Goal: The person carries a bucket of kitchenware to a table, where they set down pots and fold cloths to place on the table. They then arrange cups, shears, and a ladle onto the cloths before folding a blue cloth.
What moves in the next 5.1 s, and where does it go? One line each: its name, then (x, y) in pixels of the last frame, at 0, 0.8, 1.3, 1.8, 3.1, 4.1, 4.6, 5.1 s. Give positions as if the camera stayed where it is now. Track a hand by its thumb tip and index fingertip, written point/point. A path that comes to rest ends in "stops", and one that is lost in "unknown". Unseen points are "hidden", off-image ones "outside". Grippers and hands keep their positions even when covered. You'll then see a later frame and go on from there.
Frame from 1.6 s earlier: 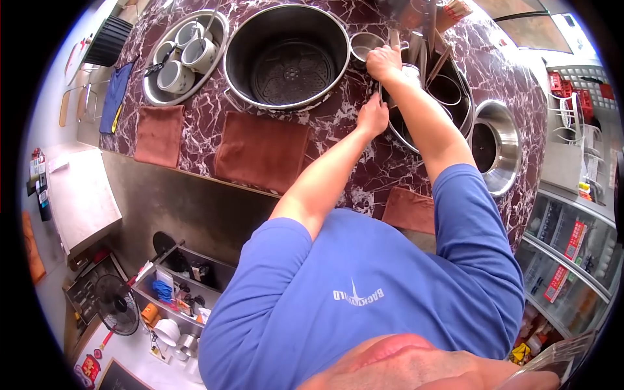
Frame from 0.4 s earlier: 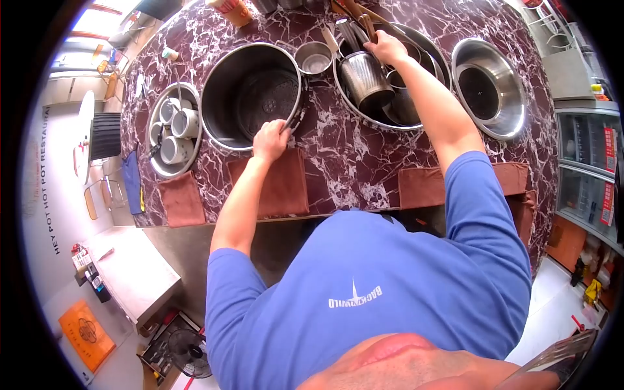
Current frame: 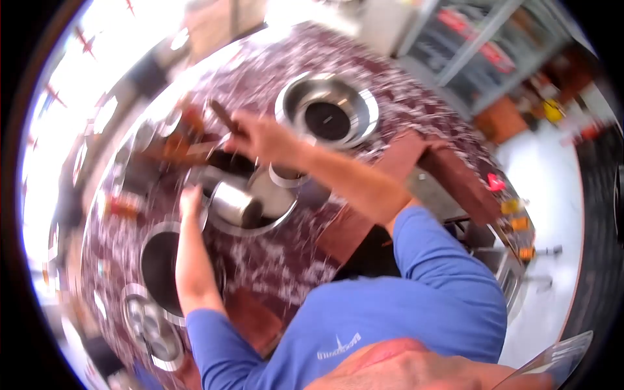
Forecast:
steel dipper cup with wooden handle: (285, 170) (430, 307) (490, 316) (519, 305) hidden hidden (502, 304) (502, 304)
steel dipper cup with wooden handle: (234, 205) (298, 248) (480, 286) (525, 288) hidden hidden (508, 283) (508, 283)
bunch of strainers and long utensils: (243, 160) (243, 160) (243, 160) (243, 160) (243, 160) (247, 157) (252, 156) (249, 130)
left hand: (200, 188)/(193, 188) (255, 259)/(258, 252) (470, 305)/(477, 301) (448, 285)/(448, 278) (203, 166)/(195, 163) (204, 124)/(205, 126) (225, 114)/(226, 115) (219, 60)/(220, 59)
right hand: (230, 148)/(236, 128) (421, 292)/(422, 286) (484, 314)/(489, 307) (523, 289)/(525, 287) (422, 244)/(423, 238) (396, 243)/(396, 237) (408, 266)/(408, 262) (404, 277)/(405, 273)

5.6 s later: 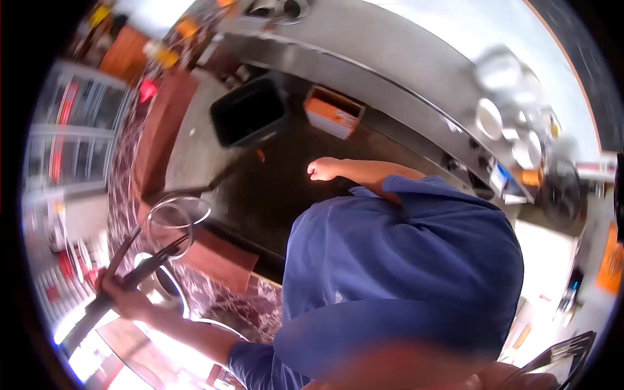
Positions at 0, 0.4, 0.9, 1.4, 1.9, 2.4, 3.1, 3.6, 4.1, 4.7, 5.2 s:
bunch of strainers and long utensils: (161, 239) (394, 54) (445, 61) (416, 58) stops
pair of steel saucepans: (228, 330) (228, 330) (228, 330) (228, 330) (228, 330) (228, 330) (232, 327) (204, 354) (237, 99) (338, 23) (359, 9)
left hand: (101, 274)/(102, 266) (332, 4)/(335, 7) (410, 44)/(410, 48) (409, 51)/(405, 60) (290, 183)/(295, 187) (239, 343)/(238, 344) (245, 361)/(231, 354) outside/(211, 389) (200, 158)/(190, 138) (305, 13)/(306, 7) (326, 27)/(327, 12)
right hand: (312, 179)/(310, 173) (437, 152)/(436, 150) (421, 229)/(420, 227) (430, 215)/(429, 214) (402, 103)/(399, 105) (336, 174)/(339, 174) (318, 184)/(323, 181) (303, 178)/(304, 176) (328, 124)/(329, 125) (401, 167)/(398, 167) (396, 128)/(394, 130)

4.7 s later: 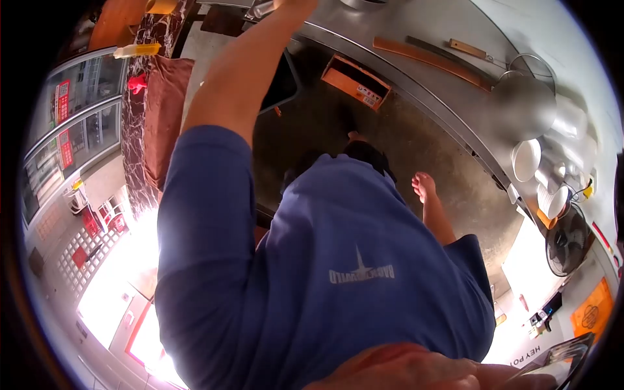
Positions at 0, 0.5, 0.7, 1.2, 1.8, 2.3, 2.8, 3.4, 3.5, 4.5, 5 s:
pair of steel saucepans: (363, 3) outside outside stops
brown cloth: (217, 225) (217, 225) (217, 225) (217, 225) (217, 226) (251, 250) (253, 244) (239, 262) (234, 266) (228, 300) hidden
left hand: outside (342, 12)/outside (307, 35)/(294, 10) (263, 256)/(262, 255) (299, 289)/(300, 288) (290, 277)/(297, 276) (253, 254)/(257, 240) (264, 319)/(264, 316) (258, 317)/(260, 313) (239, 340)/(241, 340) unknown
right hand: (416, 174)/(413, 173) (419, 141)/(417, 141) (401, 127)/(400, 128) (288, 113)/(289, 112) (243, 259)/(241, 263) (250, 291)/(249, 290) (236, 263)/(231, 264) (213, 294)/(213, 294) (211, 300)/(210, 300) (195, 315)/(196, 316) unknown

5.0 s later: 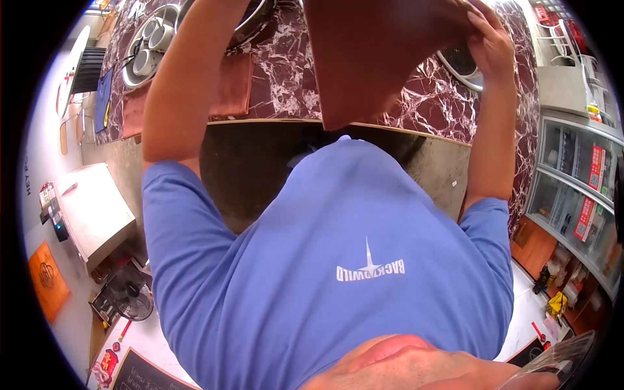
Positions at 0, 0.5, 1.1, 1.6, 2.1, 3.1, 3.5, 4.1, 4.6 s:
brown cloth: hidden hidden (357, 89) (355, 84) (361, 79) (380, 93) stops
brown cloth: (491, 161) (491, 161) (491, 161) (491, 161) (491, 161) (553, 236) (547, 197) (574, 200) (582, 193)

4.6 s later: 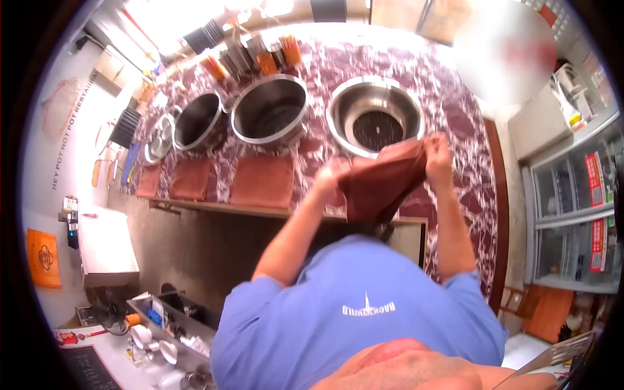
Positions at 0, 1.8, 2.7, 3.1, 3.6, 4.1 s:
brown cloth: (382, 183) (381, 149) (373, 195) (372, 193) (373, 187) (372, 187)
left hand: (346, 164)/(352, 162) (342, 91)/(344, 84) (337, 172)/(338, 169) (367, 192)/(362, 175) (368, 183)/(362, 165) (303, 229)/(303, 228)
right hand: (429, 139)/(430, 141) (464, 107)/(464, 102) (413, 173)/(413, 171) (382, 196)/(389, 178) unknown

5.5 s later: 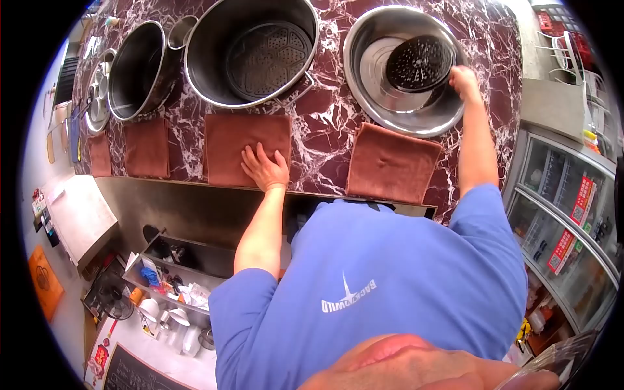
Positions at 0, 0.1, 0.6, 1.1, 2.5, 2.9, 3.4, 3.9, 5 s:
black perforated disc: (419, 64) (414, 71) (386, 73) hidden hidden hidden hidden hidden hidden
small steel bowl: hidden hidden hidden outside (93, 144) (102, 133) (114, 107) stops
small steel bowl: hidden hidden hidden outside (90, 143) (98, 131) (117, 136) (284, 109) (228, 101)
left hand: (277, 153)/(259, 143) (277, 153)/(259, 143) (274, 163)/(256, 149) (158, 200)/(161, 197) (95, 143)/(100, 133) (103, 132)/(108, 125) (108, 116)/(113, 110) (111, 112)/(115, 107) (75, 117)/(77, 118)
right hand: (451, 71)/(450, 76) (442, 90)/(442, 90) (407, 74)/(406, 72) outside (96, 151)/(85, 136) (103, 139)/(93, 124) (116, 150)/(118, 117) (266, 119)/(303, 111) (218, 111)/(235, 105)

